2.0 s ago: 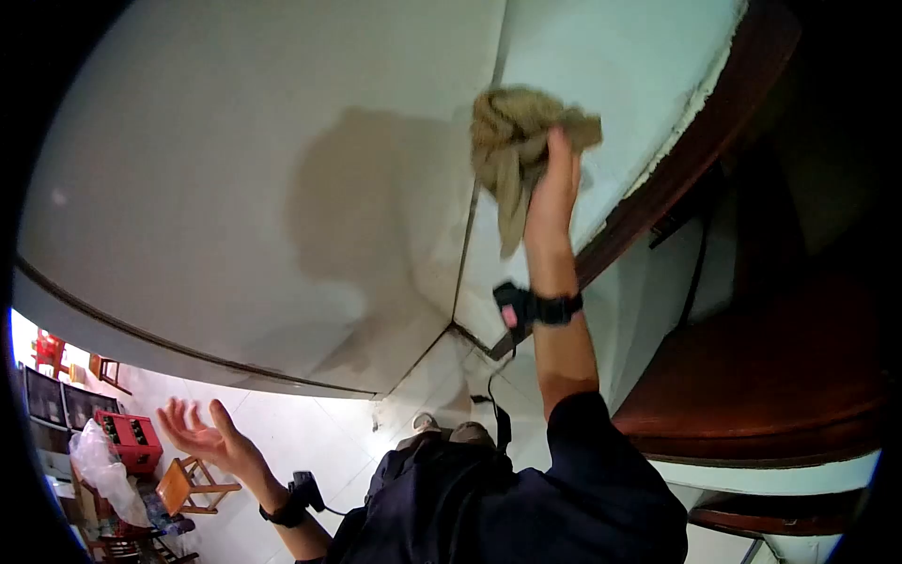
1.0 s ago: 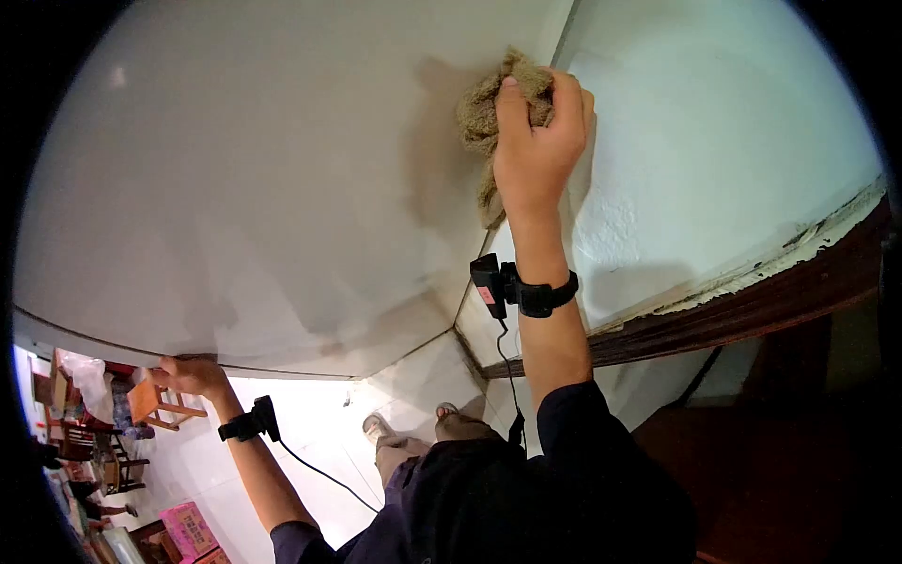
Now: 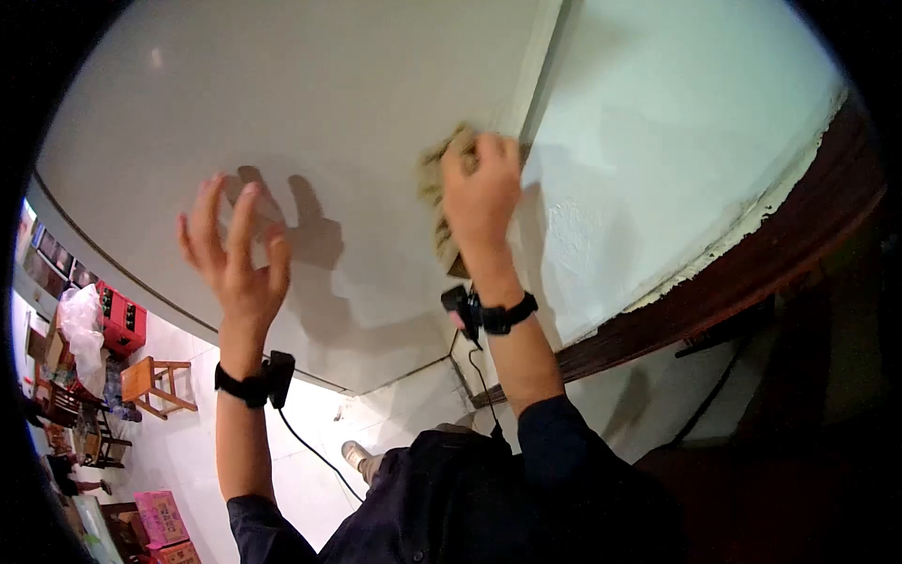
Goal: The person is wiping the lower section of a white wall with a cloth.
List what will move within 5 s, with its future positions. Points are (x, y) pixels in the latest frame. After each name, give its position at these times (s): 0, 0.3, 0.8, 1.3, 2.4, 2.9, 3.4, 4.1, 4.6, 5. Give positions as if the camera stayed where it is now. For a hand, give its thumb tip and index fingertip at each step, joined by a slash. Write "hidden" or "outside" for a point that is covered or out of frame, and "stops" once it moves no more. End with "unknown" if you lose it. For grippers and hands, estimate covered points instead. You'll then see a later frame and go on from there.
olive-brown cloth: (445, 176) (462, 171) (423, 192) (292, 227) (327, 210) (325, 208) (342, 215) (326, 215) stops
left hand: (273, 220)/(254, 182) (293, 190)/(285, 156) (320, 210)/(294, 168) (288, 235)/(302, 194) (332, 228)/(289, 198) (330, 226)/(285, 201) (334, 229)/(285, 191) (326, 236)/(273, 198) (330, 231)/(274, 198) (326, 237)/(272, 210)
right hand: (467, 141)/(485, 139) (480, 136)/(497, 135) (425, 172)/(437, 159) (283, 227)/(278, 192) (310, 331)/(293, 347) (311, 343)/(295, 341) (299, 331)/(282, 332) (299, 348)/(294, 345) (296, 341)/(291, 328) (309, 343)/(300, 340)

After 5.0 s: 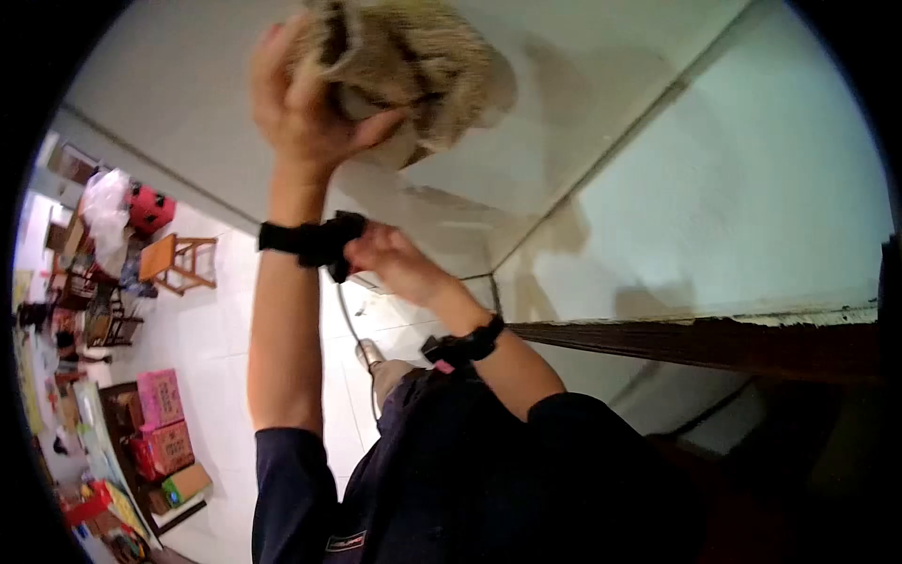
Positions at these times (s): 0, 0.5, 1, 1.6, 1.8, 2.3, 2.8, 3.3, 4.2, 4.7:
olive-brown cloth: (402, 70) (383, 30) (347, 60) (363, 53) (397, 112) (398, 90) (382, 77) (408, 90) (511, 127) (621, 126)
left hand: (403, 107)/(328, 51) (423, 70)/outside (154, 183)/(167, 163) (422, 71)/(433, 26) (426, 74)/(423, 12) (405, 121)/(448, 18) (410, 115)/(453, 46) (406, 91)/(415, 46) (336, 223)/(328, 140) (486, 347)/(496, 316)
right hand: (347, 245)/(336, 237) (413, 115)/(409, 51) (357, 112)/(388, 17) (368, 109)/(388, 10) (431, 132)/(448, 32) (636, 117)/(630, 121) (666, 31)/(657, 36) (647, 57)/(639, 63) (585, 94)/(541, 65) (690, 131)/(682, 108)

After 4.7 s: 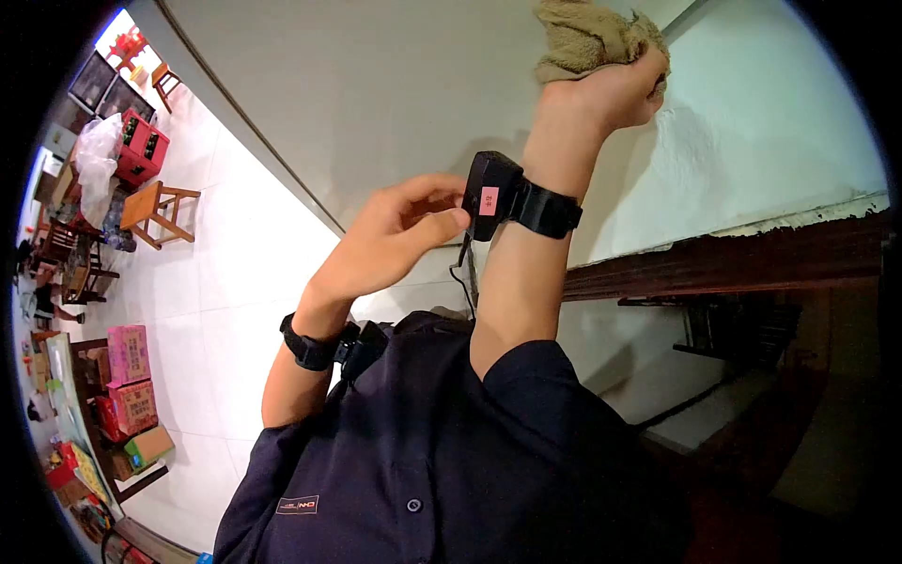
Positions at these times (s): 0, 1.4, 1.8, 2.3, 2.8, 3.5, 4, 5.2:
olive-brown cloth: (595, 39) (541, 56) (537, 42) (536, 43) (537, 46) (535, 49) stops
left hand: (465, 210)/(477, 192) (492, 218)/(487, 210) (474, 185)/(488, 181) (472, 186)/(476, 188) (484, 208)/(489, 182) (489, 214)/(492, 185) (493, 198)/(487, 195) (487, 181)/(488, 192)
right hand: (650, 38)/(648, 34) (571, 31)/(579, 42) (546, 27)/(577, 38) (527, 31)/(569, 35) (527, 32)/(568, 36) (520, 36)/(565, 37) (523, 41)/(566, 44) (520, 36)/(563, 36)

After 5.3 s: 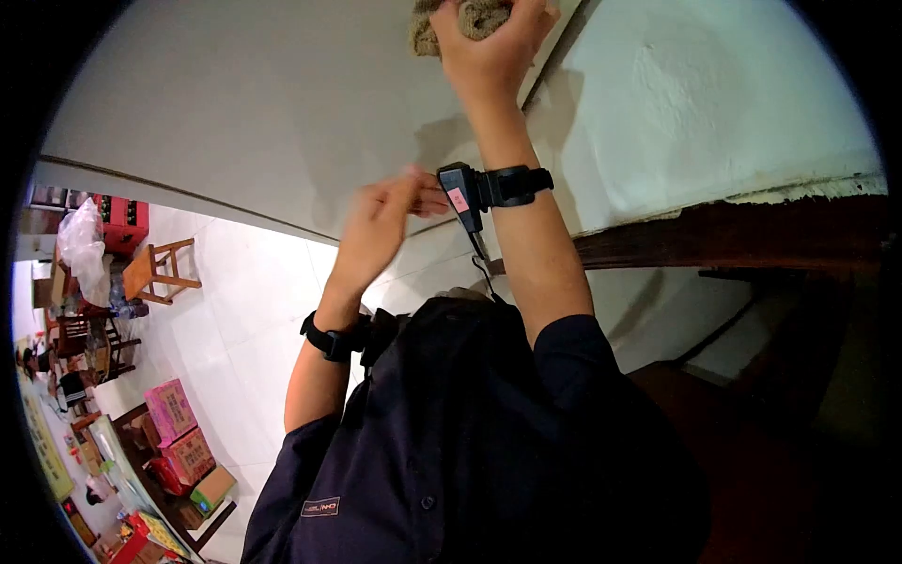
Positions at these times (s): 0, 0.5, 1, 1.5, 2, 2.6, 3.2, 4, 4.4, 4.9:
olive-brown cloth: (465, 21) (483, 28) (487, 28) (269, 74) (188, 137) (221, 93) (286, 71) (220, 137) stops
left hand: (414, 162)/(436, 179) (106, 146)/(111, 125) (123, 131)/(123, 114) (235, 96)/(290, 55) (145, 150)/(177, 101) (243, 82)/(208, 78) (316, 74)/(264, 55) (214, 127)/(214, 115) (215, 127)/(212, 115) (175, 156)/(203, 113)
right hand: (445, 6)/outside (463, 22)/(509, 10) (472, 21)/(517, 13) (260, 80)/(290, 21) (322, 260)/(326, 234) (301, 300)/(334, 297) (306, 293)/(335, 288) (300, 304)/(340, 293) (301, 310)/(339, 297) (287, 374)/(286, 346)

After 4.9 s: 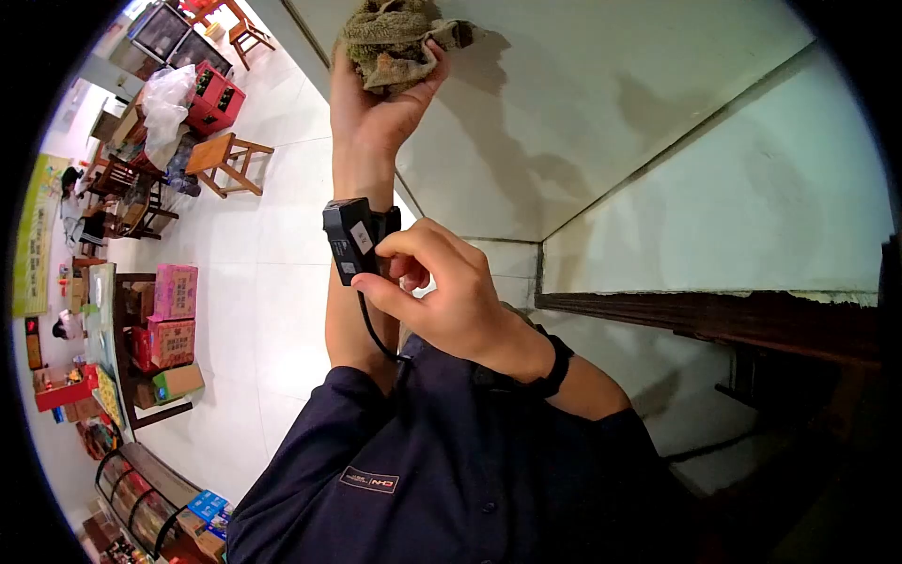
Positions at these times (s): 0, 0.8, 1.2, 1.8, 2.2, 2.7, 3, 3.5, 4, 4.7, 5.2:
olive-brown cloth: (395, 42) (400, 47) (412, 45) (450, 49) (450, 58) (454, 58) (454, 49) (461, 45) (446, 44) (473, 63) (464, 130)
left hand: (351, 36)/(394, 17) (365, 37)/(401, 18) (372, 11)/outside (437, 18)/(466, 18) (441, 31)/(462, 27) (459, 33)/(465, 29) (464, 28)/(466, 25) (473, 25)/(473, 19) (473, 39)/(437, 26) (475, 49)/(465, 36) (479, 135)/(482, 113)
right hand: (365, 277)/(384, 249) (386, 259)/(397, 241) (416, 247)/(410, 246) (420, 243)/(418, 245) (418, 250)/(418, 260) (429, 255)/(425, 263) (452, 252)/(444, 259) (449, 245)/(444, 243) (450, 260)/(444, 243) (415, 258)/(439, 243) (512, 173)/(497, 154)

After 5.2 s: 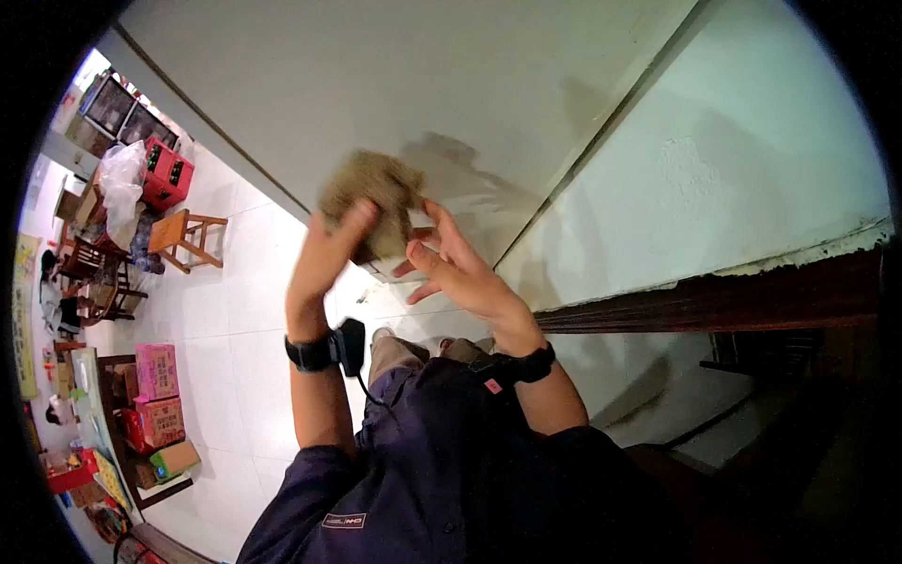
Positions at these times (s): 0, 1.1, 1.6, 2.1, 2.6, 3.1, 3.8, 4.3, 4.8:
olive-brown cloth: (372, 200) (492, 194) (486, 190) (503, 202) (502, 191) (508, 211) (503, 199) (509, 212) (508, 196)
left hand: (383, 204)/(386, 180) (262, 153)/(234, 144) (265, 152)/(236, 147) (259, 154)/(229, 150) stops
right hand: (413, 233)/(407, 212) (529, 169)/(550, 170) (510, 165)/(518, 165) (528, 174)/(535, 181) (522, 162)/(517, 178) (523, 174)/(525, 187) (525, 158)/(515, 165) (532, 174)/(528, 178) (526, 164)/(508, 165)

